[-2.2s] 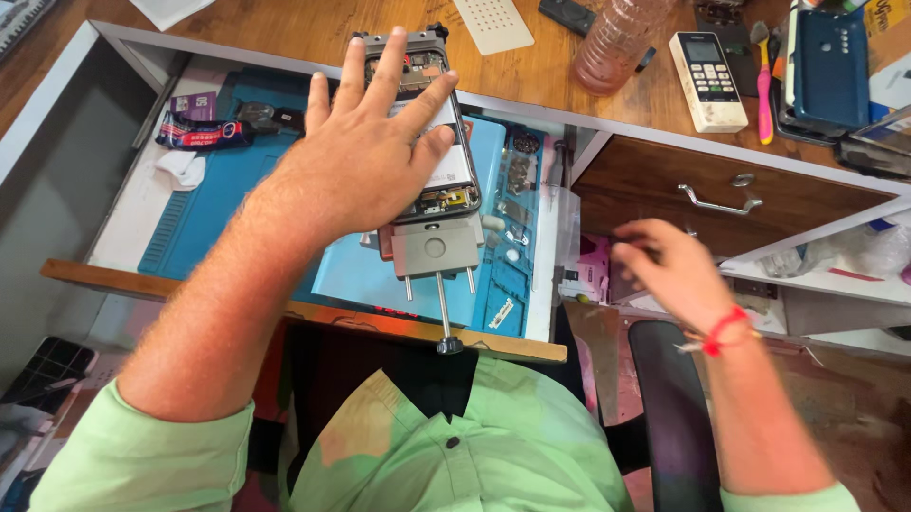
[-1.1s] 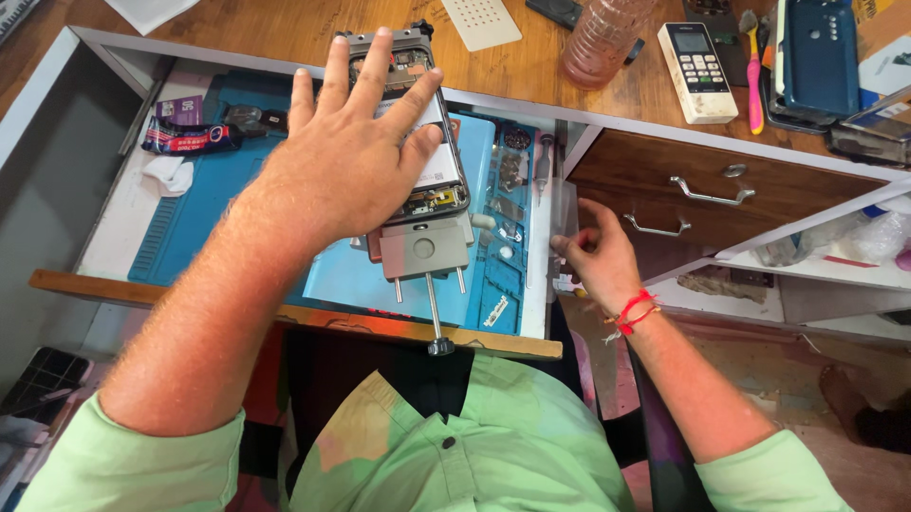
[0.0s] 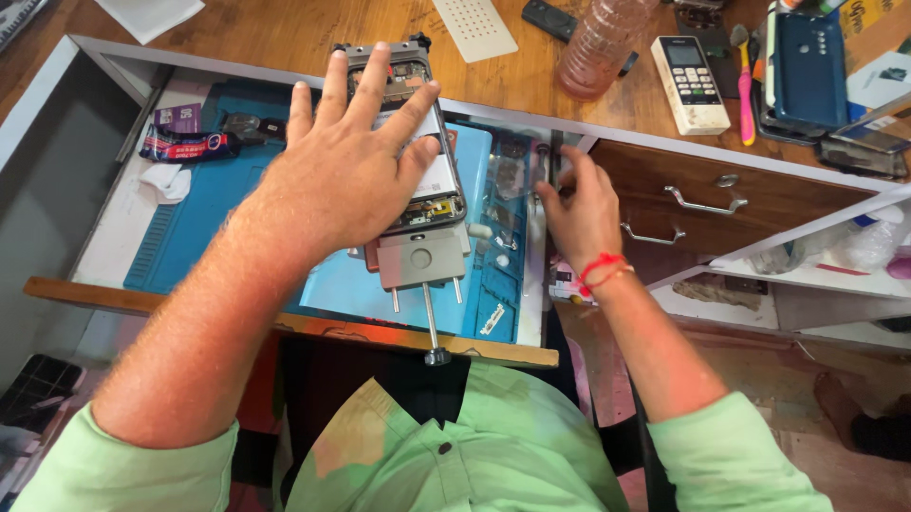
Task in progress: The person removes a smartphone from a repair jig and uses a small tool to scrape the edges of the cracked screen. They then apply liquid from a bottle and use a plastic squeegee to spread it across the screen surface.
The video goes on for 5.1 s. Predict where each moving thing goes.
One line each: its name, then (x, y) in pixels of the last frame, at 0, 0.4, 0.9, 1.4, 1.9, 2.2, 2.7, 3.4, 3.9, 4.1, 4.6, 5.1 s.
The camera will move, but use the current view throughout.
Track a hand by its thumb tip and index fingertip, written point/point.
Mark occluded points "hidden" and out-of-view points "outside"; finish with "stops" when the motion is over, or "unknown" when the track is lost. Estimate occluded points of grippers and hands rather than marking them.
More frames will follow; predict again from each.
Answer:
clear plastic sheet: (530, 206) (519, 212) (580, 242) (579, 246) (525, 204) (538, 228) (585, 247) (579, 279) (577, 337) (575, 367) (570, 472) (213, 263)
left hand: (429, 141)/(428, 87) (430, 141)/(427, 84) (432, 139)/(418, 75) (438, 144)/(416, 65) (405, 161)/(378, 84) (394, 186)/(363, 117) (330, 252)/(307, 216) (483, 422)/(465, 389) (523, 437)/(512, 432) (520, 439)/(511, 428) (511, 454)/(492, 446) (226, 271)/(167, 263)
right hand: (540, 185)/(567, 146) (502, 225)/(521, 178) (581, 278)/(606, 216) (577, 285)/(611, 216) (544, 217)/(569, 170) (551, 267)/(566, 237) (605, 263)/(605, 251) (605, 282)/(623, 236) (522, 277)/(550, 270) (536, 293)/(546, 280) (541, 288)/(547, 258) (546, 280)/(552, 254)

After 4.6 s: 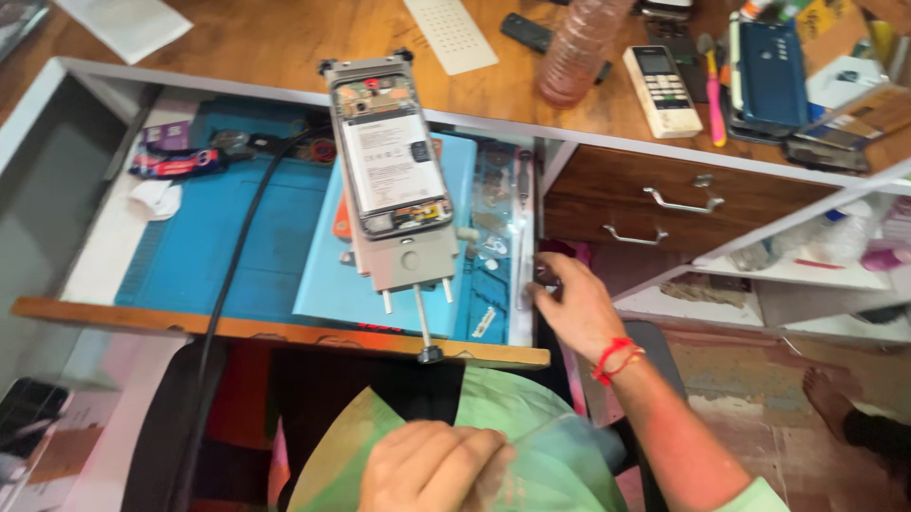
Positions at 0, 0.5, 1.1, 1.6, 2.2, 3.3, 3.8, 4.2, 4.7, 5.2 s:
black smartphone with cracked screen and open back: (390, 152) (390, 152) (390, 152) (390, 152) (390, 152) (390, 152) (385, 164) (341, 127) (214, 259) (262, 376)
clear plastic sheet: (562, 455) (213, 260) (276, 251) (265, 248) stops
small metal razor blade: (483, 321) (483, 321) (483, 321) (483, 321) hidden (499, 268) (521, 270) (526, 268) (582, 242) (507, 300)
left hand: (505, 444)/(486, 437) (220, 270)/(161, 262) (284, 288)/(232, 275) (307, 238)/(307, 235) (311, 213)/(313, 213) (433, 132)/(358, 61) (409, 140)/(362, 108) (386, 115)/(302, 81) (127, 258)/(234, 172) (143, 374)/(279, 292)
right hand: (533, 286)/(538, 256) (538, 278)/(543, 253) (527, 268)/(530, 248) (507, 295)/(498, 289) (499, 327)/(497, 315) (528, 292)/(532, 283) (538, 290)/(542, 280) (544, 284)/(549, 276) (598, 263)/(604, 256) (499, 409)/(480, 397)

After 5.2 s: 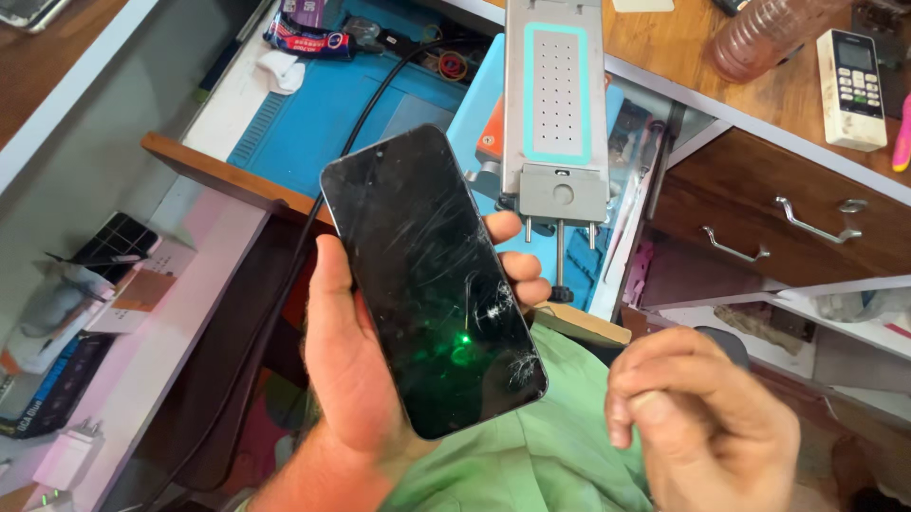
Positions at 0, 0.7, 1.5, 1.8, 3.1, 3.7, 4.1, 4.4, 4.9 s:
black smartphone with cracked screen and open back: (433, 280) (407, 289) (429, 281) (430, 282) (426, 280) (420, 278) stops
small metal razor blade: (654, 291) (513, 337) (510, 325) (513, 326) (509, 323) stops
left hand: (316, 238)/(464, 199) (325, 270)/(420, 234) (351, 259)/(444, 234) (353, 260)/(446, 235) (346, 260)/(439, 229) (342, 266)/(440, 231) stops
right hand: (646, 397)/(632, 378) (526, 356)/(524, 329) (522, 341)/(526, 317) (525, 343)/(532, 317) (524, 337)/(525, 313) (519, 329)/(524, 310) stops

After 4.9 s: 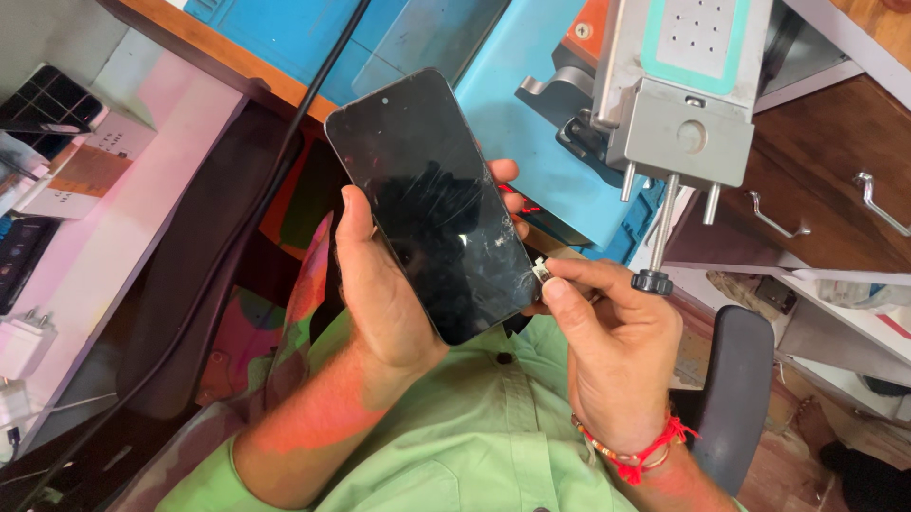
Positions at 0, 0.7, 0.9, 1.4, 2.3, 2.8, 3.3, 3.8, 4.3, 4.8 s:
right hand: (553, 289)/(551, 265) (554, 287)/(550, 263) (551, 288)/(556, 264) (554, 291)/(566, 269) (557, 293)/(572, 272) (559, 293)/(564, 272) stops

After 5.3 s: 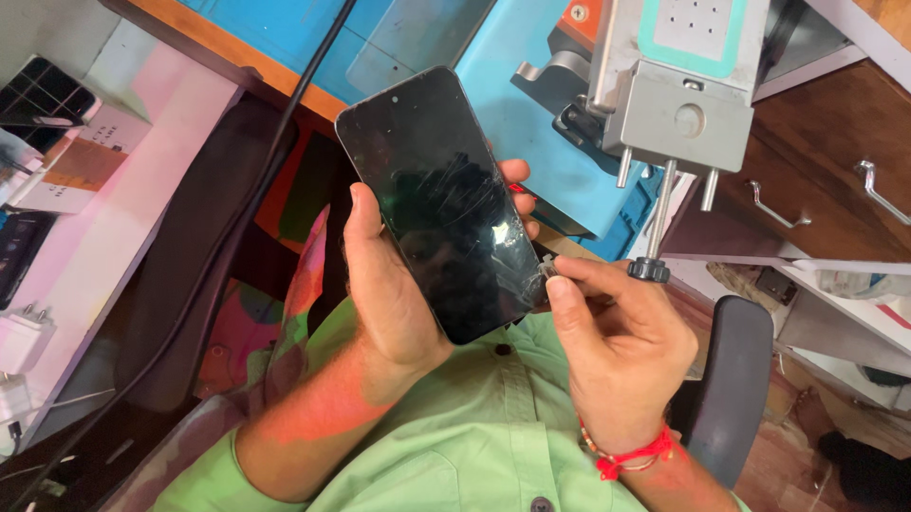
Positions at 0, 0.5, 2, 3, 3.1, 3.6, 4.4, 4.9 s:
black smartphone with cracked screen and open back: (441, 205) (436, 205) (433, 210) (445, 209) (442, 210) (441, 212) (457, 218) (466, 222)
small metal razor blade: (548, 266) (552, 270) (555, 265) (573, 267) (570, 266) (555, 262) (554, 285) hidden
left hand: (350, 177)/(481, 144) (338, 188)/(479, 155) (338, 210)/(477, 167) (345, 181)/(493, 165) (342, 185)/(489, 160) (348, 189)/(484, 158) (363, 179)/(507, 169) (382, 179)/(511, 170)
right hand: (558, 287)/(570, 263) (559, 290)/(574, 268) (562, 280)/(568, 257) (580, 283)/(576, 267) (576, 286)/(569, 266) (554, 279)/(561, 276) (566, 293)/(546, 297) (564, 312)/(548, 299)

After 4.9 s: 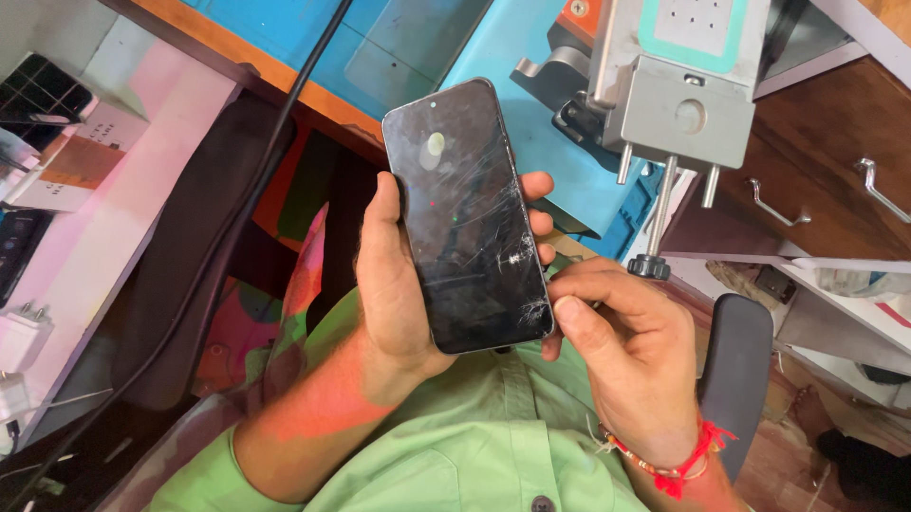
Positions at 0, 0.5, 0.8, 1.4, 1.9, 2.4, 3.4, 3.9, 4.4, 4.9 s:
black smartphone with cracked screen and open back: (467, 216) (469, 218) (467, 217) (464, 217) (464, 216) (462, 207) (487, 218) (513, 239) stops
small metal razor blade: hidden hidden hidden (548, 287) (733, 152) outside outside hidden hidden hidden
ribbed plastic bottle with pinkish liquid: hidden hidden hidden hidden outside outside hidden (790, 258) (783, 266) (776, 255)
left hand: (383, 173)/(513, 165) (386, 169)/(535, 179) (382, 167)/(543, 183) (372, 168)/(526, 178) (379, 171)/(508, 153) (378, 157)/(504, 148) (409, 158)/(534, 158) (445, 179)/(571, 196) stops
right hand: (566, 307)/(549, 294) (566, 320)/(550, 307) (565, 323)/(549, 310) (567, 318)/(566, 293) (561, 287)/(568, 275) (871, 50)/(883, 31) unknown

